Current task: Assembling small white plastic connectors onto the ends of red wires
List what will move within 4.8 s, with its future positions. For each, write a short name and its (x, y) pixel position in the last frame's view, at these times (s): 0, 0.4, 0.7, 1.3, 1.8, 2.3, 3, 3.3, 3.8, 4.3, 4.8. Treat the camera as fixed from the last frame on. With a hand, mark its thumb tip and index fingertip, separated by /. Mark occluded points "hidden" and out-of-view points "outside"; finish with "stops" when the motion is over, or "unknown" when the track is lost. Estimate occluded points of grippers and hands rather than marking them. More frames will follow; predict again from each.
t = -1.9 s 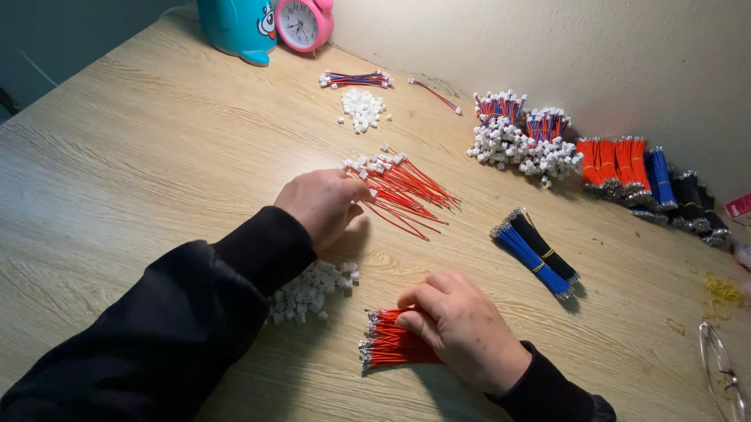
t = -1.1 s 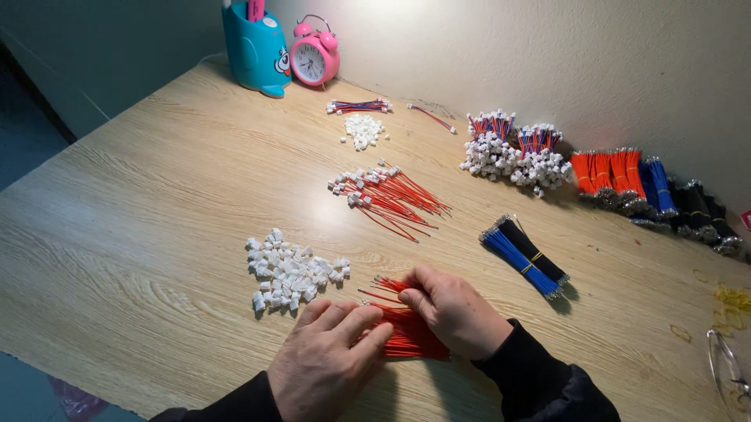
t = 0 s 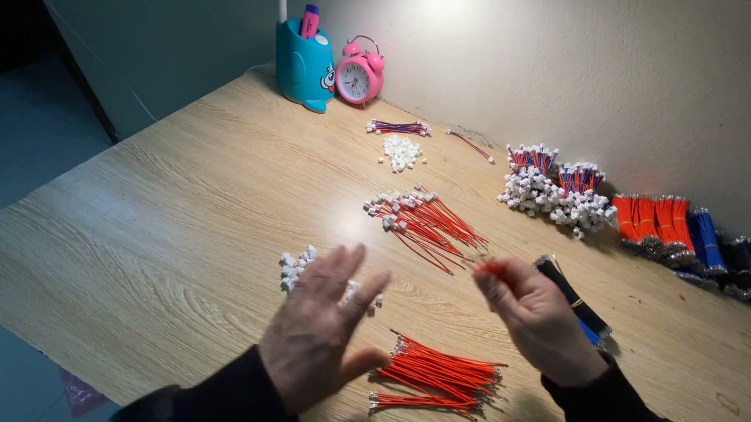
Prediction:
small bunch of red wires: (493, 270) (404, 242) (424, 218) (430, 235) (418, 217) (432, 215) (426, 225) (425, 225) (423, 225) stops
small white plastic connector: hidden hidden hidden hidden hidden (399, 213) (395, 230) stops
left hand: (392, 359)/(387, 276) (375, 333)/(362, 248) (386, 290)/(370, 236) (396, 278)/(385, 278) (379, 260)/(370, 256) (393, 211)/(402, 207) (392, 227)/(396, 222) (389, 224)/(394, 220) (389, 226)/(394, 222) (390, 229)/(395, 223) (396, 228)/(398, 225)
right hand: (480, 280)/(470, 277) (399, 251)/(410, 262) (413, 224)/(423, 234) (413, 241)/(425, 253) (405, 224)/(415, 234) (414, 223)/(407, 223) (408, 232)/(432, 248) (408, 233)/(427, 249) (408, 235)/(429, 252) (409, 235)/(429, 253) (404, 231)/(418, 251)

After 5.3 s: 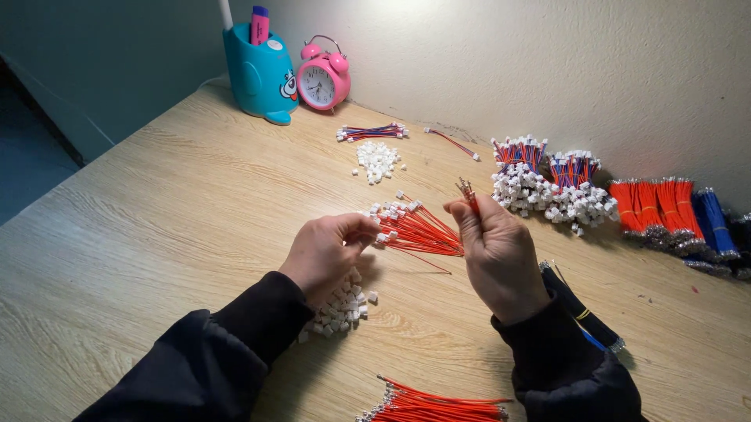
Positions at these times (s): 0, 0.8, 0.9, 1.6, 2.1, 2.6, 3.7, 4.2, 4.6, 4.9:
small bunch of red wires: (473, 204) (408, 249) (408, 249) (420, 244) (419, 245) (418, 245) (409, 249) (408, 250) (426, 223) (429, 220)
small white plastic connector: hidden hidden hidden (370, 252) (367, 253) (376, 250) (379, 251) (383, 251) (379, 238) (372, 246)
left hand: (369, 240)/(380, 233) (387, 260)/(386, 260) (386, 258)/(386, 261) (370, 250)/(376, 235) (372, 253)/(378, 238) (375, 251)/(377, 240) (375, 251)/(377, 241) (380, 249)/(385, 242) (374, 236)/(380, 228) (361, 254)/(364, 244)
right hand: (456, 205)/(449, 213) (394, 258)/(409, 275) (394, 259)/(409, 275) (397, 251)/(404, 264) (397, 251)/(408, 266) (395, 255)/(408, 270) (394, 255)/(407, 269) (390, 256)/(404, 272) (418, 229)/(412, 237) (422, 225)/(414, 224)

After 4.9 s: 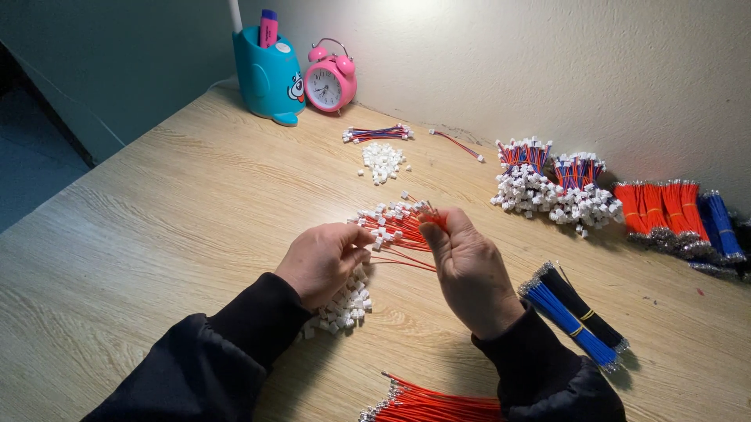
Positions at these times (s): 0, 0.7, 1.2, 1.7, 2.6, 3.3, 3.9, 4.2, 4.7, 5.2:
small bunch of red wires: (434, 219) (406, 246) (413, 243) (410, 254) (413, 248) (418, 245) (412, 250) (408, 250) (405, 247) (426, 227)
red wire with white connector: (401, 263) (401, 303) hidden hidden hidden hidden hidden hidden hidden hidden
left hand: (365, 253)/(369, 242) (357, 286)/(356, 272) (369, 282)/(362, 277) (379, 266)/(383, 252) (382, 259)/(383, 261) (370, 253)/(377, 241) (375, 252)/(380, 245) (374, 250)/(381, 244) (381, 249)/(385, 244) (380, 255)/(384, 239)
right hand: (427, 223)/(419, 223) (399, 254)/(402, 264) (407, 252)/(412, 263) (395, 265)/(403, 275) (391, 255)/(410, 271) (397, 255)/(397, 256) (400, 261)/(402, 263) (398, 263)/(401, 264) (396, 260)/(397, 263) (422, 231)/(418, 233)

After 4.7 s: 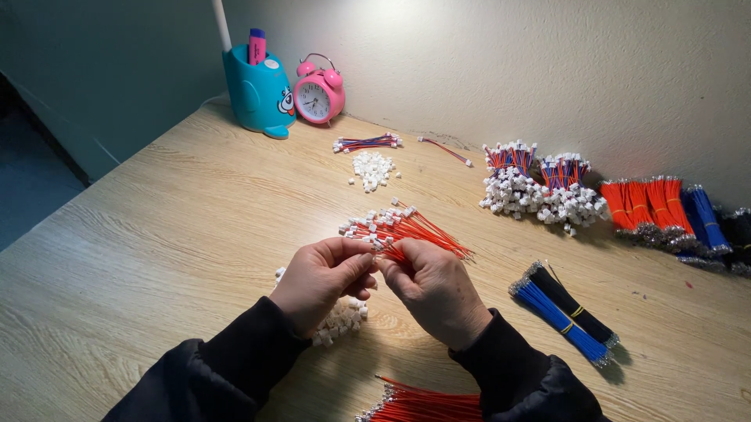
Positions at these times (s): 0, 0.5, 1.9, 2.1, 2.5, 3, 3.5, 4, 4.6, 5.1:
small bunch of red wires: (394, 252) (413, 232) (409, 249) (408, 249) (406, 251) (404, 253) (398, 254) (429, 227) (389, 262) (394, 261)
small white plastic connector: hidden hidden (374, 255) (370, 254) (367, 256) (369, 257) (372, 258) (368, 250) (360, 263) hidden
left hand: (372, 256)/(376, 250) (371, 262)/(374, 246) (368, 254)/(378, 249) (365, 253)/(374, 245) (367, 261)/(366, 240) (370, 264)/(367, 242) (376, 264)/(371, 247) (362, 254)/(369, 239) (369, 308)/(367, 301) (368, 265)/(373, 256)
right hand: (386, 266)/(387, 268) (409, 236)/(406, 238) (389, 256)/(397, 266) (389, 257)/(403, 271) (387, 258)/(391, 271) (386, 260)/(410, 278) (382, 260)/(405, 280) (417, 227)/(408, 231) (381, 269)/(388, 279) (381, 269)/(386, 282)

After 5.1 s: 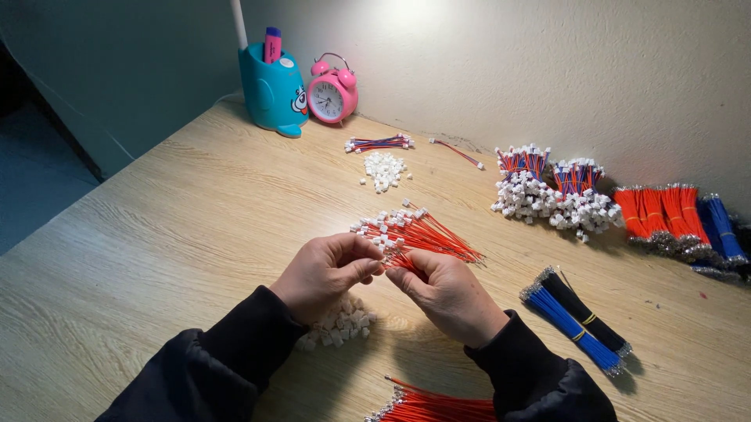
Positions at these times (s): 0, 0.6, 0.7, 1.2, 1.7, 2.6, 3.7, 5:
small bunch of red wires: (405, 261) (413, 253) (413, 253) (413, 254) (411, 256) (434, 228) (415, 257) (420, 240)
left hand: (378, 264)/(383, 256) (378, 261)/(380, 243) (377, 257)/(377, 250) (379, 259)/(385, 253) (380, 257)/(387, 253) (387, 300)/(384, 276) (379, 257)/(385, 250) (379, 255)/(384, 245)
right hand: (392, 269)/(396, 282) (393, 264)/(398, 271) (395, 261)/(407, 276) (395, 261)/(417, 278) (397, 262)/(413, 277) (429, 233)/(425, 239) (404, 269)/(404, 271) (415, 242)/(407, 244)

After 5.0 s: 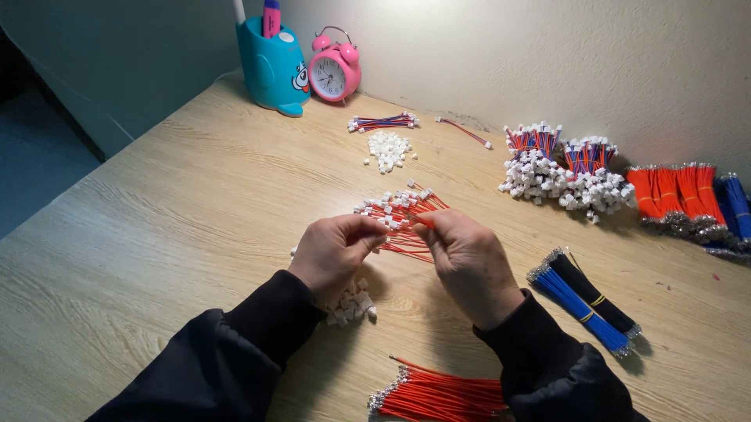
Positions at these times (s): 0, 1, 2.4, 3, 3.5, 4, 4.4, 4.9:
small bunch of red wires: (425, 222) (409, 243) (421, 231) (422, 237) (416, 241) (416, 222) (398, 253) (410, 227)
small white plastic connector: hidden (388, 245) (385, 235) (386, 241) (392, 245) (378, 258) (378, 261) hidden
left hand: (383, 236)/(389, 226) (388, 244)/(389, 237) (383, 239)/(382, 227) (388, 248)/(387, 231) (391, 252)/(390, 238) (370, 256)/(370, 240) (362, 277)/(351, 272) (367, 222)/(364, 225)
right hand: (420, 223)/(411, 226) (397, 254)/(400, 260) (406, 237)/(405, 250) (403, 243)/(420, 261) (399, 244)/(414, 263) (414, 227)/(412, 230) (391, 260)/(391, 268) (411, 232)/(407, 240)

